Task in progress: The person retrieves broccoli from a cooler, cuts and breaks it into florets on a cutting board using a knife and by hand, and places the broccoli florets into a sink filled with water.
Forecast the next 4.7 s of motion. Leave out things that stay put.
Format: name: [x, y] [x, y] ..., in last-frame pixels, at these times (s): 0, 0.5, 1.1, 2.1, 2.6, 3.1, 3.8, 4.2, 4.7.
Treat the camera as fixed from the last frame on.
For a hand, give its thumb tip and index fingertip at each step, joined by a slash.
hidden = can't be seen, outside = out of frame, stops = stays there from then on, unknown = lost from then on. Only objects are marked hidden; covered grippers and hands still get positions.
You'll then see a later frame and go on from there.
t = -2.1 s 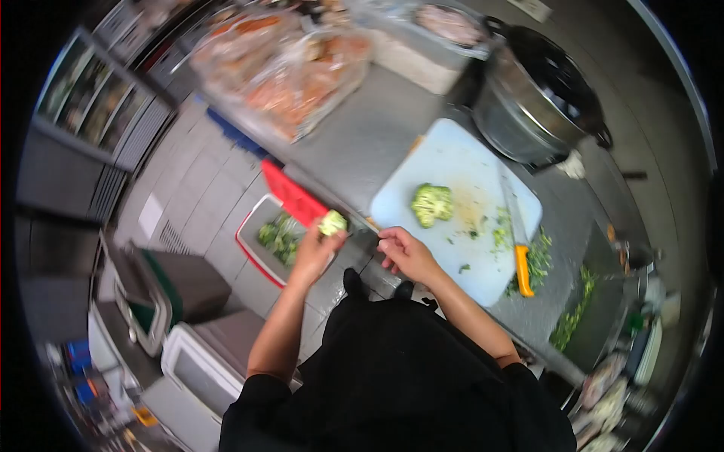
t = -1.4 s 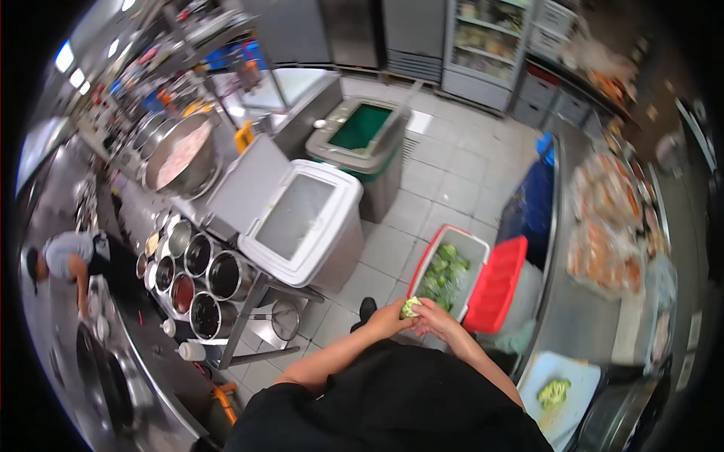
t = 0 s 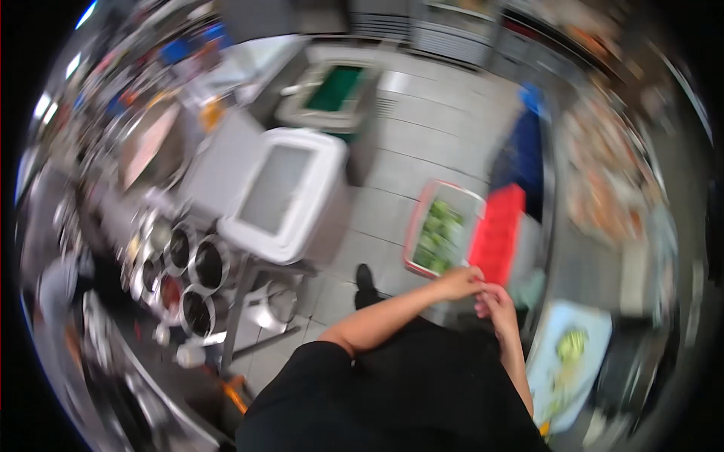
small broccoli crown: [571, 345] [571, 345] [582, 339] [575, 404] [570, 405] [563, 398] [547, 427] [561, 411] [562, 384]
left hand: [482, 284]/[480, 276] [566, 340]/[564, 334] [598, 337]/[597, 334] [592, 413]/[593, 401] [582, 416]/[590, 404] [586, 407]/[570, 398] [564, 438]/[560, 436] [569, 422]/[576, 415] [570, 388]/[576, 384]
right hand: [485, 292]/[482, 284] [574, 380]/[580, 377] [590, 371]/[595, 366] [574, 420]/[570, 419] [563, 415]/[566, 417] [571, 407]/[568, 410] outside outside [543, 435]/[555, 433]

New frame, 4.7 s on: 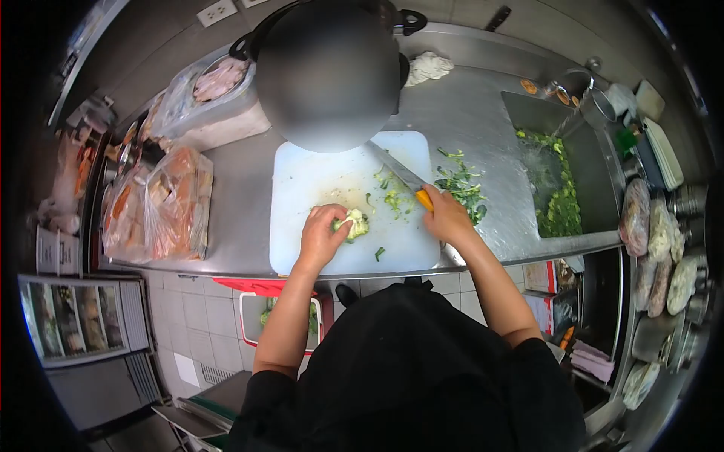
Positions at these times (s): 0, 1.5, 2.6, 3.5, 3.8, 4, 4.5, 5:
knife with orange handle: [414, 186] [362, 225] [385, 211] [365, 206] [368, 209] [402, 206] [439, 226] [403, 239]
small broccoli crown: [352, 224] [340, 243] [354, 222] [359, 221] [360, 221] [359, 213] [372, 182] [302, 178]
left hand: [349, 222]/[342, 217] [337, 244]/[330, 233] [361, 227]/[344, 218] [363, 214]/[354, 210] [363, 215]/[355, 205] [374, 236]/[359, 202] [374, 187]/[367, 171] [314, 167]/[305, 161]
right hand: [429, 212]/[425, 185] [374, 248]/[379, 235] [387, 234]/[394, 219] [387, 233]/[388, 218] [385, 231]/[389, 220] [405, 226]/[408, 212] [438, 252]/[442, 247] [399, 256]/[410, 264]

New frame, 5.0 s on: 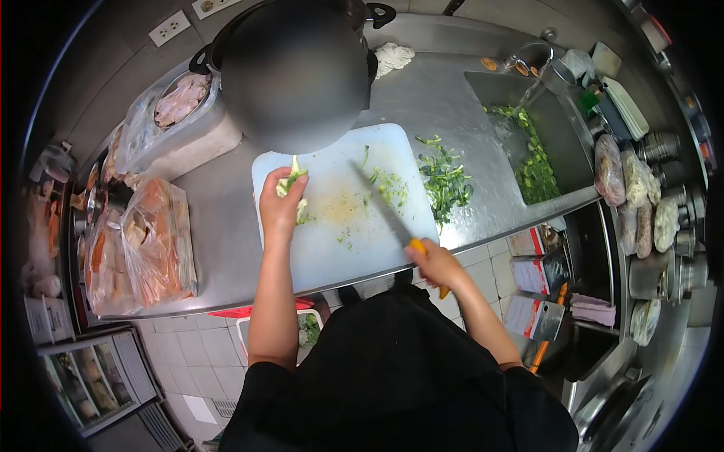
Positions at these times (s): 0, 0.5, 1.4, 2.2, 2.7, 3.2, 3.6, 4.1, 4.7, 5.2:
knife with orange handle: [402, 232] [372, 264] [384, 192] stops
small broccoli crown: [293, 189] [276, 203] [511, 198] hidden hidden hidden hidden hidden hidden hidden
large broccoli head: hidden hidden hidden hidden [316, 336] [316, 336] [317, 334] [283, 346] [236, 360] [303, 262]
left hand: [304, 175]/[292, 170] [284, 189]/[275, 183] [520, 187]/[511, 184] [397, 287]/[400, 291] [324, 373]/[331, 374] [308, 340]/[308, 343] [310, 331]/[302, 330] [284, 348]/[277, 356] [246, 385]/[228, 383] [301, 279]/[282, 269]
right hand: [405, 249]/[415, 255] [390, 286]/[400, 290] [512, 213]/[523, 186] [421, 223]/[417, 227] [308, 363]/[308, 357] [334, 324]/[336, 322] [336, 312]/[338, 312] [332, 321]/[333, 320] [248, 362]/[230, 334] [346, 271]/[330, 223]

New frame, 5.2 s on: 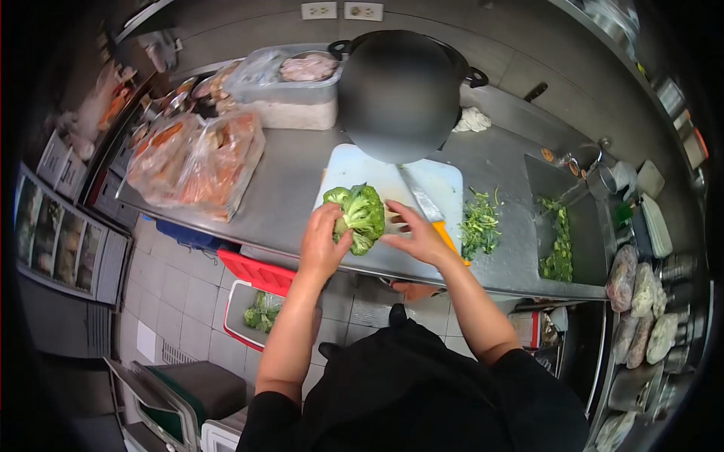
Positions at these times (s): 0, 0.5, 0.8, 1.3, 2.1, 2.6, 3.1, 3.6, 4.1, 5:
knife with orange handle: [431, 211] [428, 214] [382, 200] [399, 196] [387, 210] [409, 208] [399, 219] [387, 222] [392, 209] [383, 205]
large broccoli head: [356, 217] [378, 213] [374, 210] [383, 211] [387, 216] [391, 220] [389, 227] [386, 223] [373, 222] [375, 218]
left hand: [348, 229]/[340, 211] [376, 226]/[368, 210] [375, 221]/[362, 209] [378, 223]/[375, 205] [382, 223]/[384, 204] [387, 219]/[379, 211] [392, 231]/[385, 211] [387, 229]/[378, 211] [369, 218]/[354, 215] [377, 227]/[365, 210]
right hand: [386, 240]/[390, 199] [440, 238]/[438, 214] [403, 229]/[403, 212] [412, 219]/[414, 208] [402, 227]/[401, 219] [423, 230]/[423, 220] [413, 238]/[410, 236] [403, 238]/[405, 226] [404, 230]/[406, 217] [398, 228]/[400, 216]

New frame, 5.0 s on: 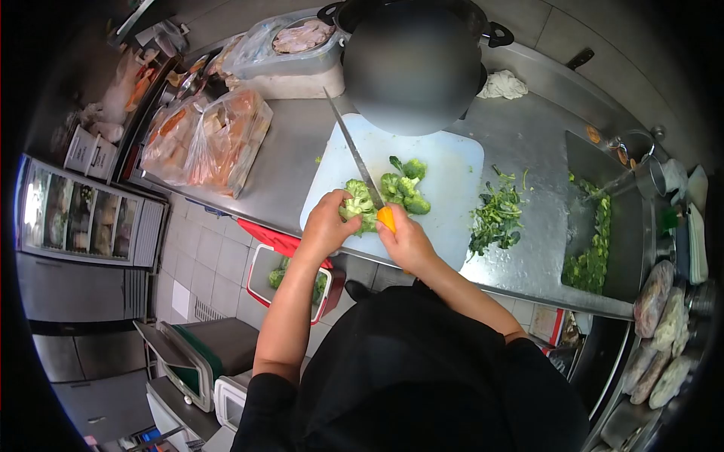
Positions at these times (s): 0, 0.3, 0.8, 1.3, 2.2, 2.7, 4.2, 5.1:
knife with orange handle: [373, 190] [374, 200] [363, 210] [384, 192] [364, 189] [386, 190] [357, 203] [477, 224]
large broccoli head: [360, 206] [355, 206] [347, 205] [351, 201] [346, 198] [331, 190] [345, 214] [327, 197]
left hand: [359, 217]/[349, 197] [354, 214]/[340, 196] [351, 207]/[336, 198] [341, 212]/[338, 194] [339, 197]/[325, 199] [330, 204]/[316, 206] [339, 203]/[333, 194] [437, 177]/[442, 172]
right hand: [379, 222]/[385, 206] [378, 218]/[381, 217] [367, 228]/[375, 215] [388, 221]/[391, 215] [368, 218]/[375, 201] [388, 212]/[390, 211] [365, 221]/[375, 213] [479, 248]/[481, 245]

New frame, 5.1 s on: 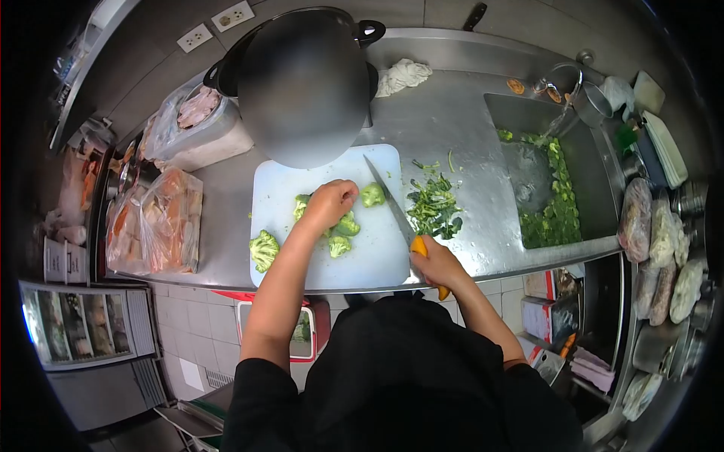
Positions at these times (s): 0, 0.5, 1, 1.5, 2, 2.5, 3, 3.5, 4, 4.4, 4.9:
knife with orange handle: [406, 228] [393, 224] [386, 220] [382, 214] [376, 211] [398, 201] [388, 201] [388, 201] [395, 198] [394, 227] [390, 228]
broccoli floret: [372, 194] [384, 204] [377, 205] [372, 207] [373, 208] hidden hidden hidden hidden hidden hidden
broccoli floret: [338, 245] [338, 245] [338, 245] [338, 245] [338, 245] [338, 245] [338, 245] [376, 217] [383, 222] [387, 226] [388, 226]
left hand: [350, 199]/[354, 192] [362, 209]/[359, 196] [362, 203]/[354, 198] [364, 202]/[354, 199] [362, 203]/[352, 200] [380, 215]/[382, 194] [297, 194]/[297, 189] [367, 221]/[362, 210] [375, 224]/[373, 214] [379, 232]/[376, 223] [379, 232]/[377, 222]
right hand: [413, 252]/[419, 246] [394, 246]/[405, 236] [393, 242]/[398, 226] [392, 233]/[396, 222] [382, 228]/[386, 218] [404, 218]/[408, 199] [356, 236]/[354, 213] [394, 223]/[388, 206] [404, 220]/[404, 199] [402, 245]/[406, 228] [394, 244]/[402, 237]

